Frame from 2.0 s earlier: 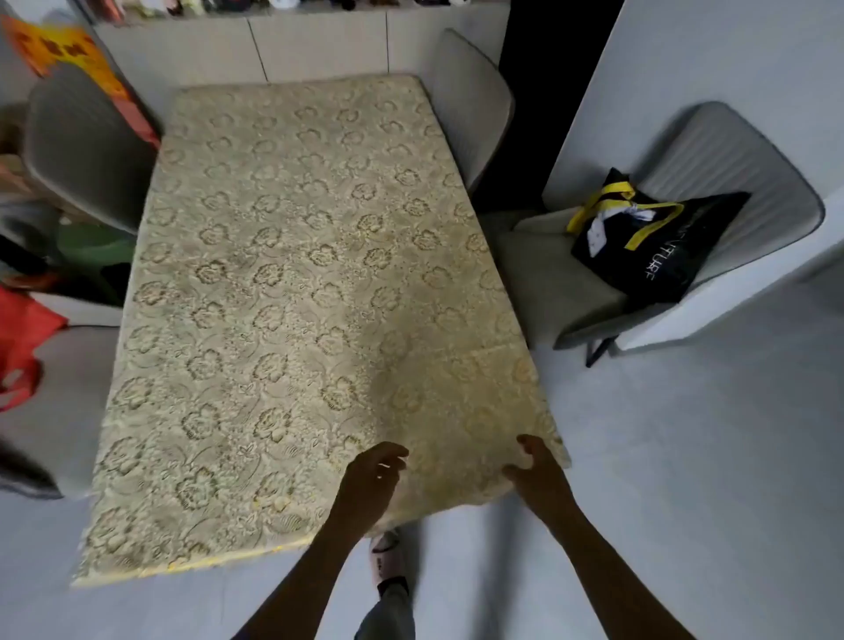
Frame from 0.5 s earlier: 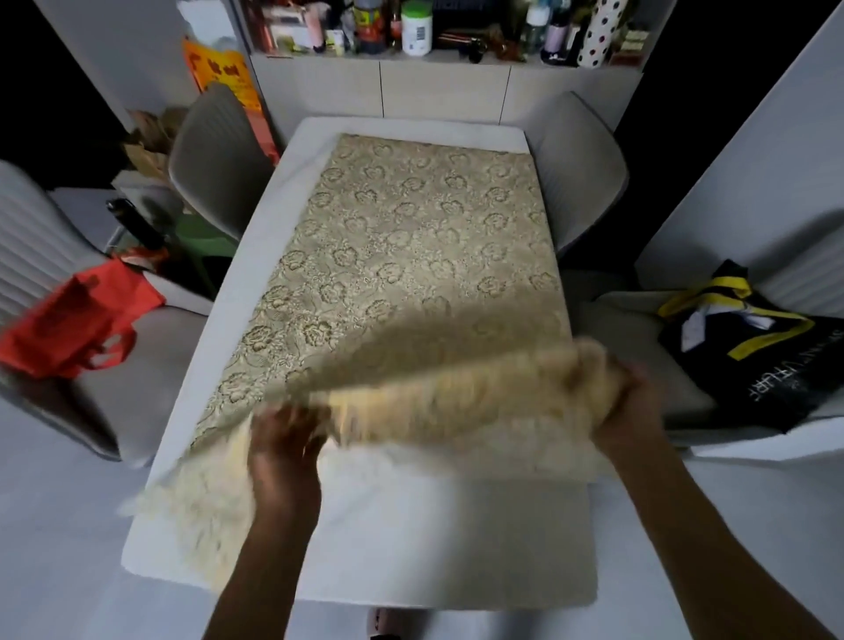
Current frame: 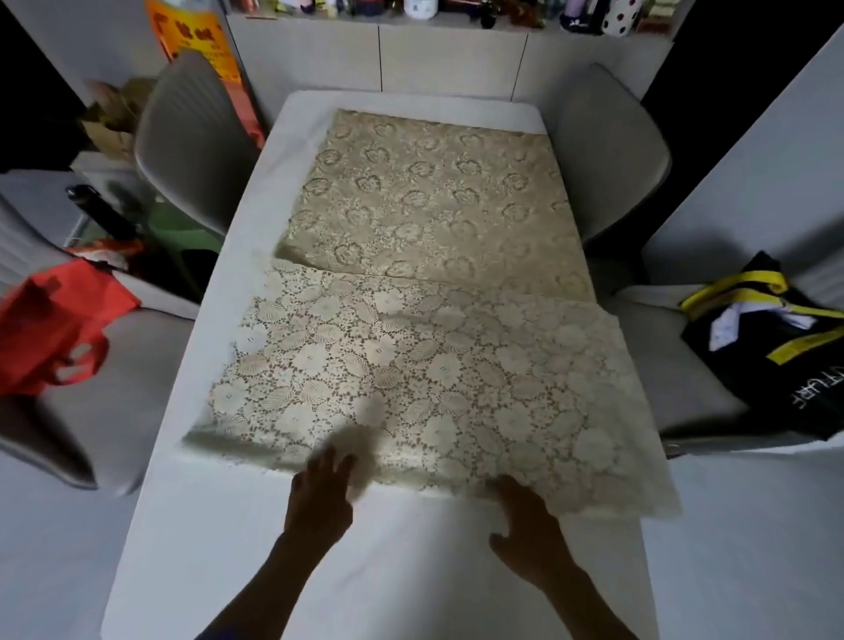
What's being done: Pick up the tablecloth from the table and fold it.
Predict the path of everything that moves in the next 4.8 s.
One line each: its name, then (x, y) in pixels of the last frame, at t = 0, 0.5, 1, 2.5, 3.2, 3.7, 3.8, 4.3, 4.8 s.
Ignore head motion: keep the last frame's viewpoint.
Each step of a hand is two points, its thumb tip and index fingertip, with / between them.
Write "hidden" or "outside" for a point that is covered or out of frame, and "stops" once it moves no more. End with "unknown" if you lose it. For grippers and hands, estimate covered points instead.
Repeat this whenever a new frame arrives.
beige lace tablecloth: (429, 317) (400, 371) (400, 452) (374, 389) (355, 351) (385, 377) (401, 392) (449, 446) (446, 384)
left hand: (345, 506)/(348, 456) (316, 613)/(338, 577) outside (244, 506)/(241, 444) (260, 400)/(252, 365) (333, 551)/(332, 484) (356, 574)/(358, 503) (394, 617)/(394, 557) (272, 375)/(257, 341)
right hand: (491, 532)/(491, 473) (481, 615)/(478, 563) outside/(510, 632) (473, 441)/(458, 427) (401, 367)/(398, 324) (446, 511)/(448, 456) (478, 536)/(475, 476) (513, 563)/(515, 513) (346, 481)/(357, 425)

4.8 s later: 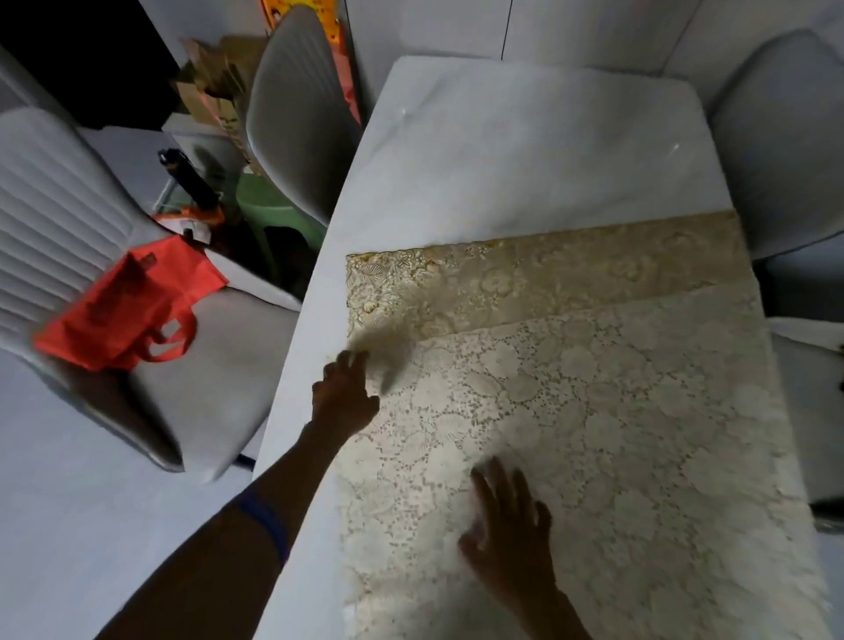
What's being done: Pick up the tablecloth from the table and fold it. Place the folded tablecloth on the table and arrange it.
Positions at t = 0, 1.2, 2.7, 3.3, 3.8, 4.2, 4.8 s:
left hand: (381, 396)/(365, 354) (368, 579)/(353, 566) unknown
right hand: (463, 536)/(475, 469) outside/(461, 621) unknown

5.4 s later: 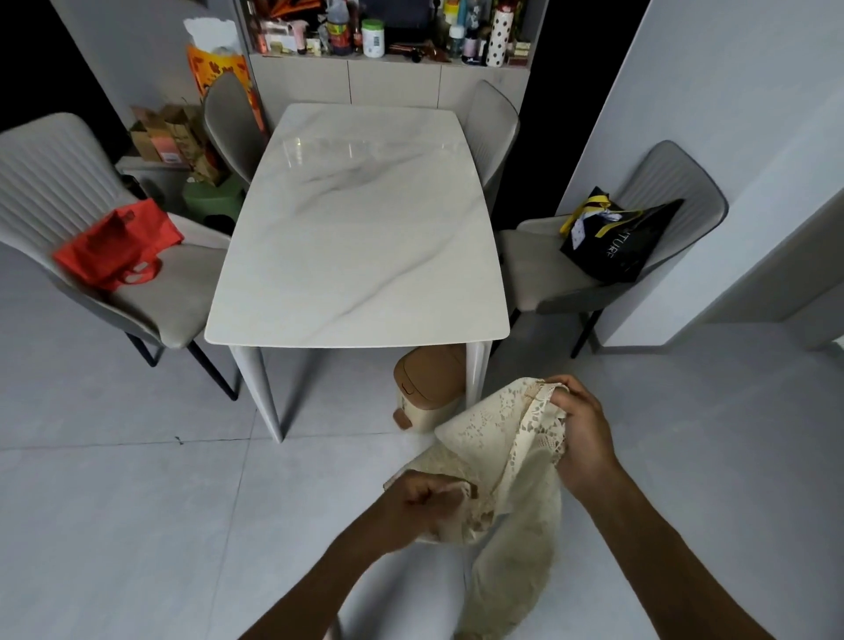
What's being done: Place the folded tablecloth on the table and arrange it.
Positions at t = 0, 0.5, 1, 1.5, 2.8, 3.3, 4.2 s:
beige lace tablecloth: (508, 482) (515, 442) (506, 496) (466, 449) (385, 339) (381, 349) (334, 390)
left hand: (459, 496)/(468, 500) (527, 502)/(543, 480) (465, 447)/(476, 435) (427, 337)/(429, 346) (276, 166)/(287, 178) (378, 205)/(387, 214) (157, 237)/(168, 236)
right hand: (543, 394)/(538, 389) (563, 394)/(564, 392) (565, 421)/(568, 422) (569, 440)/(578, 441) (456, 401)/(496, 378) (409, 356)/(427, 321) (445, 376)/(457, 375)

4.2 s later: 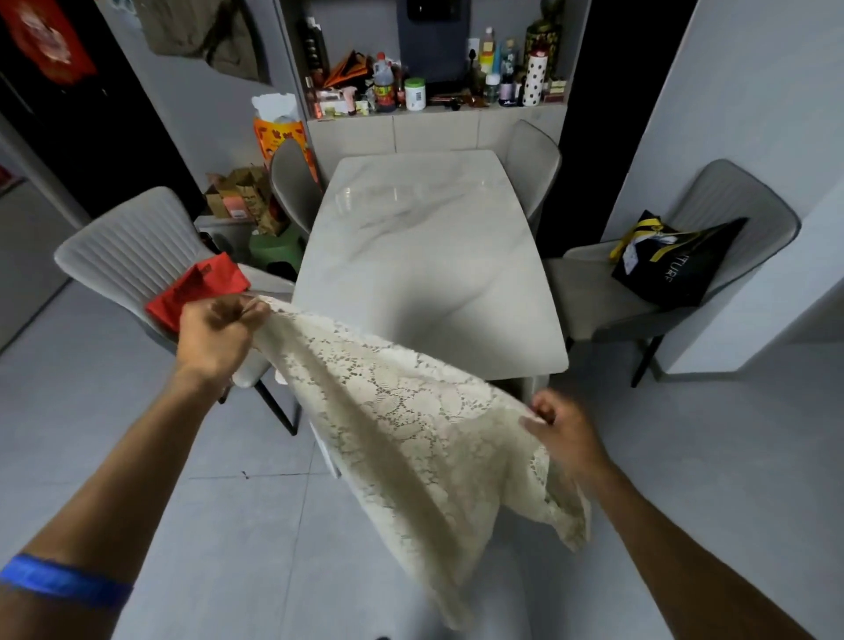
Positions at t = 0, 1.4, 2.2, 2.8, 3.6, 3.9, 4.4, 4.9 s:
beige lace tablecloth: (415, 435) (461, 432) (424, 432) (416, 398) (466, 475) (488, 488) (545, 445) (544, 487)
left hand: (265, 303)/(274, 301) (302, 328)/(295, 324) (280, 354)/(274, 353) (411, 330)/(419, 331) (466, 468)/(456, 448) (476, 566)/(467, 530) (416, 470)/(423, 467) (513, 450)/(514, 456)
right hand: (518, 419)/(531, 418) (705, 505)/(694, 503) (659, 477)/(659, 474) (467, 450)/(484, 420) (476, 394)/(463, 400) (522, 377)/(522, 387) (641, 375)/(636, 385) (550, 469)/(561, 413)

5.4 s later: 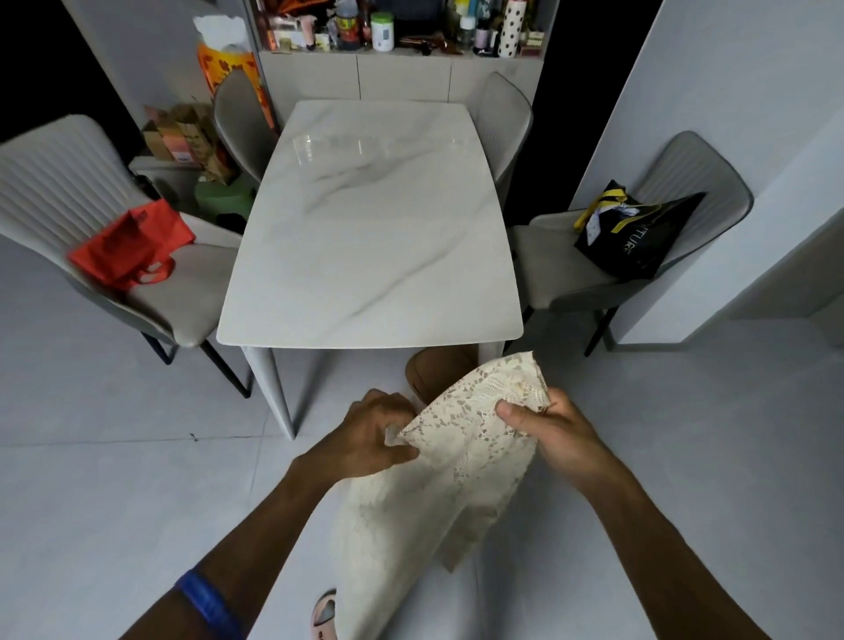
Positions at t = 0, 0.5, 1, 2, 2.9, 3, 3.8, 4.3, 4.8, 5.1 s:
beige lace tablecloth: (442, 475) (479, 480) (425, 505) (451, 492) (461, 468) (459, 469) (457, 460) (431, 415) (442, 414) (510, 417)
left hand: (420, 447)/(418, 433) (387, 494)/(367, 502) (440, 459)/(434, 431) (407, 470)/(393, 456) (423, 444)/(425, 439) (418, 450)/(422, 442) (415, 474)/(409, 475) (387, 368)/(367, 341) (467, 516)/(440, 472) (373, 483)/(379, 482)
right hand: (496, 407)/(492, 389) (568, 383)/(563, 379) (470, 435)/(479, 436) (491, 435)/(484, 424) (498, 399)/(487, 388) (498, 396)/(488, 391) (529, 374)/(510, 375) (492, 376)/(481, 379) (469, 338)/(453, 338) (610, 342)/(610, 342)

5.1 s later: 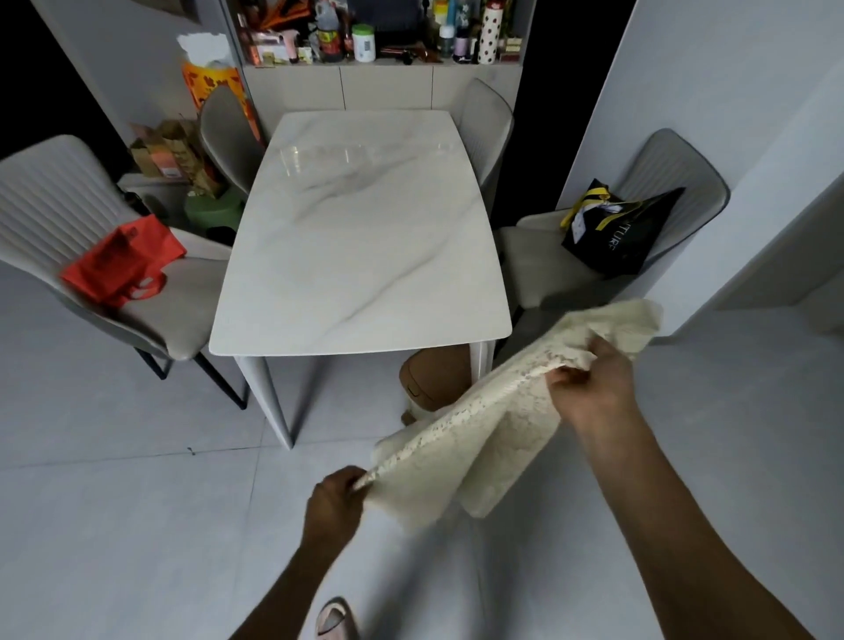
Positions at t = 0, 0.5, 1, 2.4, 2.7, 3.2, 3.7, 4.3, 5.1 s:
beige lace tablecloth: (494, 409) (388, 492) (435, 461) (418, 499) (427, 475) (477, 451) (448, 468) (486, 444) (512, 428)
left hand: (365, 481)/(371, 480) (450, 432)/(453, 421) (341, 403)/(364, 391) (434, 382)/(430, 390) (423, 381)/(423, 386) (411, 461)/(404, 465) (474, 404)/(455, 412) (495, 463)/(473, 427) (419, 423)/(418, 434)
right hand: (586, 332)/(585, 332) (454, 439)/(450, 441) (500, 416)/(491, 411) (411, 434)/(422, 368) (440, 414)/(431, 413) (520, 358)/(491, 343) (484, 413)/(485, 405) (477, 348)/(476, 352) (553, 331)/(547, 320)

